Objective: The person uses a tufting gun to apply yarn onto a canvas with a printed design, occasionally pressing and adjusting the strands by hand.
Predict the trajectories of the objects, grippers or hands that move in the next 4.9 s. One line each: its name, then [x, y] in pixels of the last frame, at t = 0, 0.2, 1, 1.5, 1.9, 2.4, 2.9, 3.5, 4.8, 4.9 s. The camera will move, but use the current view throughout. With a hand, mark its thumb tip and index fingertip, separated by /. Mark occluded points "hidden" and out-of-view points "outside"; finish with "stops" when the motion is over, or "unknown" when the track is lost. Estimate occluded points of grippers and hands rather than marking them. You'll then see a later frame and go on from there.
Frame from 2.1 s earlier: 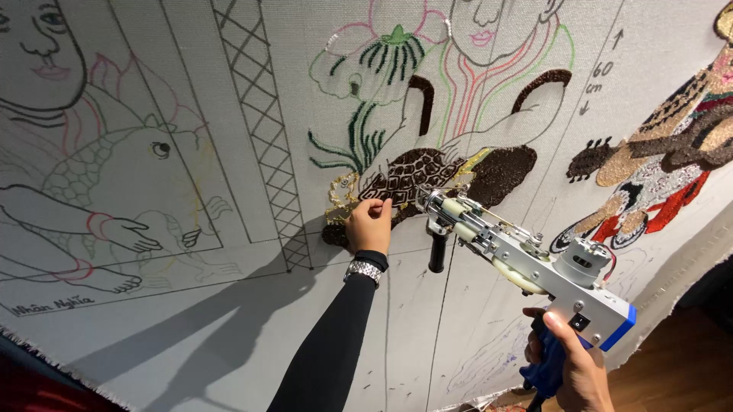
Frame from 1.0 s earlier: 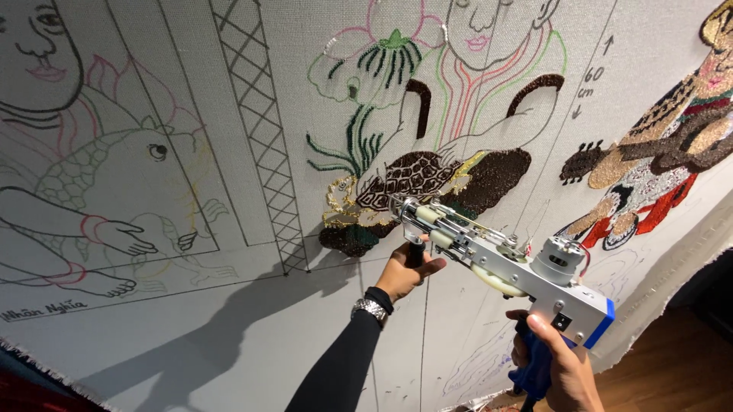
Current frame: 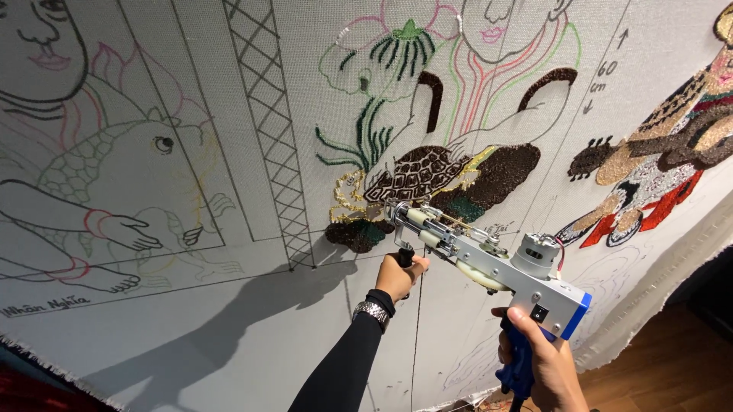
silver and blue tufting gun: [500, 268] [499, 267] [504, 271] [486, 261] [453, 266] [461, 262] [458, 265] [457, 264] [489, 271] [499, 274]
left hand: [428, 263]/[424, 268] [430, 261]/[420, 268] [430, 267]/[421, 274] [422, 254]/[421, 257] [401, 244]/[393, 250] [393, 241]/[380, 258] [385, 236]/[375, 252] [379, 234]/[371, 249] [412, 247]/[408, 236] [420, 252]/[419, 242]
right hand: [513, 311]/[498, 317] [510, 310]/[495, 317] [519, 314]/[503, 320] [497, 304]/[488, 309] [457, 310]/[469, 302] [455, 303]/[455, 314] [451, 301]/[443, 318] [452, 298]/[440, 315] [497, 313]/[474, 314] [512, 319]/[484, 320]

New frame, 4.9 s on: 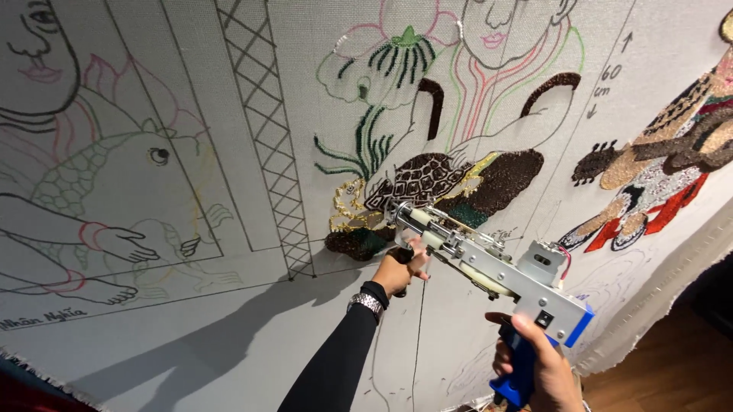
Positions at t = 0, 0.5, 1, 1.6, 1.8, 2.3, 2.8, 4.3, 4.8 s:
silver and blue tufting gun: [504, 274] [528, 276] [507, 273] [489, 263] [477, 260] [468, 260] [470, 257] [551, 269] [547, 270]
left hand: [425, 252]/[423, 241] [447, 262]/[442, 268] [433, 260]/[432, 267] [426, 253]/[423, 255] [414, 243]/[411, 250] [401, 236]/[390, 251] [399, 234]/[394, 245] [397, 204]/[386, 204] [388, 203]/[385, 206]
right hand: [517, 318]/[489, 320] [543, 321]/[509, 320] [521, 317]/[494, 320] [495, 308]/[477, 311] [477, 305]/[468, 307] [470, 298]/[457, 310] [471, 296]/[458, 310] [572, 313]/[537, 306] [564, 315]/[532, 308]

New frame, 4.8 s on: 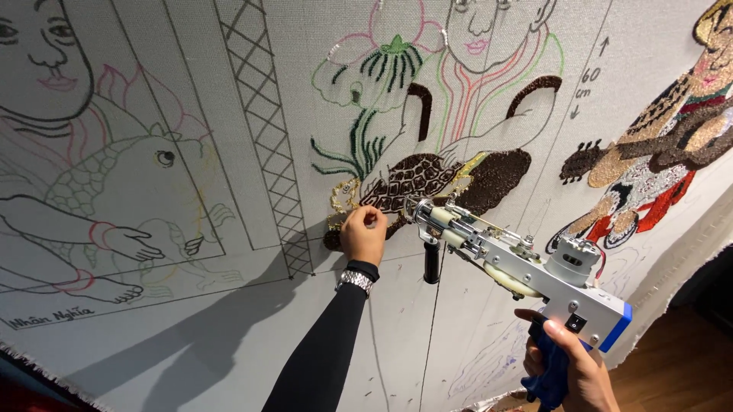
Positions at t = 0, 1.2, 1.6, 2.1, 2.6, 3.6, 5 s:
silver and blue tufting gun: [533, 277] [532, 277] [521, 285] [504, 280] [493, 274] [481, 269] [441, 264]
left hand: [379, 212]/[375, 214] [395, 231]/[389, 240] [410, 284]/[398, 285] [430, 272]/[423, 259] [418, 261]/[416, 264] [413, 271]/[406, 275] [361, 239]/[351, 249]
right hand: [549, 321]/[519, 315] [552, 321]/[522, 315] [542, 335]/[516, 327] [524, 332]/[498, 323] [510, 322]/[485, 314] [496, 316]/[472, 313] [441, 301]/[429, 315]

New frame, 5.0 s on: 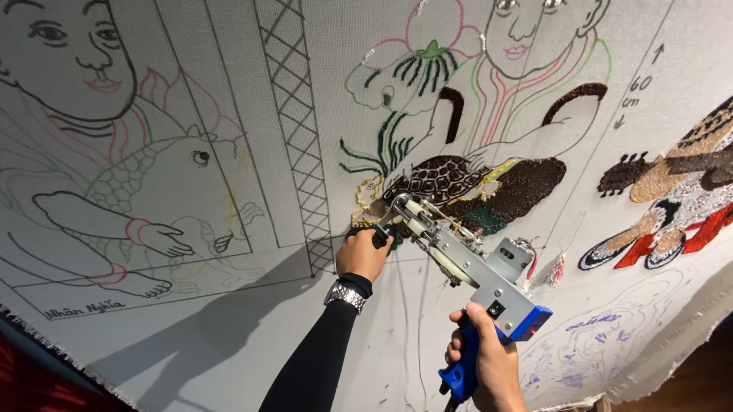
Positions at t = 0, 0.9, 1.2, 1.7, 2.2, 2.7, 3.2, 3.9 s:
silver and blue tufting gun: [472, 268] [505, 276] [540, 288] [542, 290] [523, 287] [517, 284] [485, 272] [472, 263]
left hand: [391, 238]/[380, 247] [431, 251]/[423, 244] [456, 258]/[456, 261] [452, 267]/[445, 273] [445, 265]/[440, 267] [442, 267]/[437, 269] [423, 251]/[413, 258] [408, 239]/[400, 251]
right hand: [472, 306]/[458, 319] [516, 327]/[490, 323] [557, 341]/[521, 333] [557, 344]/[519, 334] [539, 339]/[505, 333] [530, 335]/[498, 331] [485, 319]/[470, 318] [471, 304]/[463, 315]

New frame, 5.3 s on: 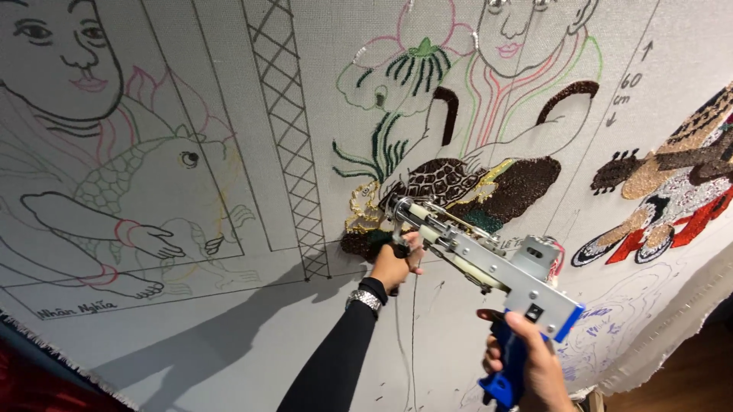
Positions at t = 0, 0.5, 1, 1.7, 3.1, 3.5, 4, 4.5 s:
silver and blue tufting gun: [497, 268] [540, 274] [541, 276] [534, 274] [522, 278] [522, 277] [521, 277] [513, 274]
left hand: [424, 248]/[418, 250] [450, 246]/[451, 243] [388, 202]/[380, 202] [387, 204]/[382, 207] [394, 230]/[389, 235] [388, 209]/[383, 213] [396, 241]/[387, 247] [427, 277]/[417, 254]
right hand: [512, 317]/[486, 319] [564, 326]/[520, 318] [562, 328]/[522, 319] [554, 326]/[516, 320] [543, 332]/[510, 326] [541, 330]/[510, 325] [541, 331]/[511, 325] [534, 327]/[503, 322]

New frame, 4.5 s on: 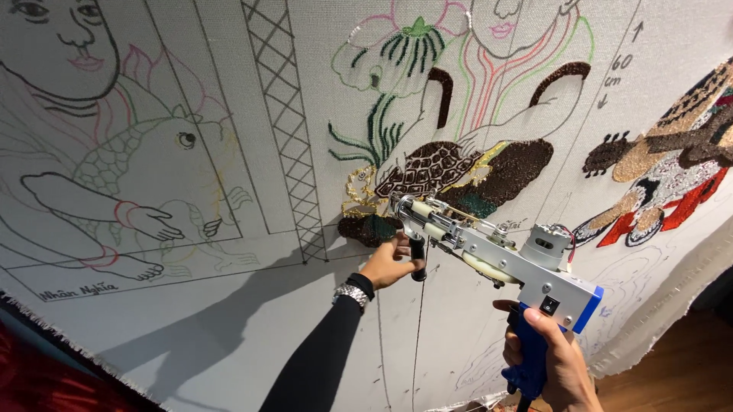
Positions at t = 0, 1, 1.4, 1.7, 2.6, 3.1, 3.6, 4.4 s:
silver and blue tufting gun: [511, 261] [509, 260] [506, 260] [502, 258] [454, 255] [452, 253] [457, 252] [522, 272]
left hand: [425, 265]/[415, 243] [434, 258]/[430, 261] [433, 256]/[430, 261] [431, 252]/[427, 258] [383, 232]/[372, 242] [383, 229]/[372, 242] [386, 227]/[373, 242] [441, 248]/[441, 250]
right hand: [530, 312]/[500, 308] [526, 309]/[497, 307] [524, 308]/[495, 305] [516, 304]/[489, 303] [452, 302]/[442, 303] [452, 299]/[442, 307] [455, 299]/[445, 305] [543, 323]/[506, 315]

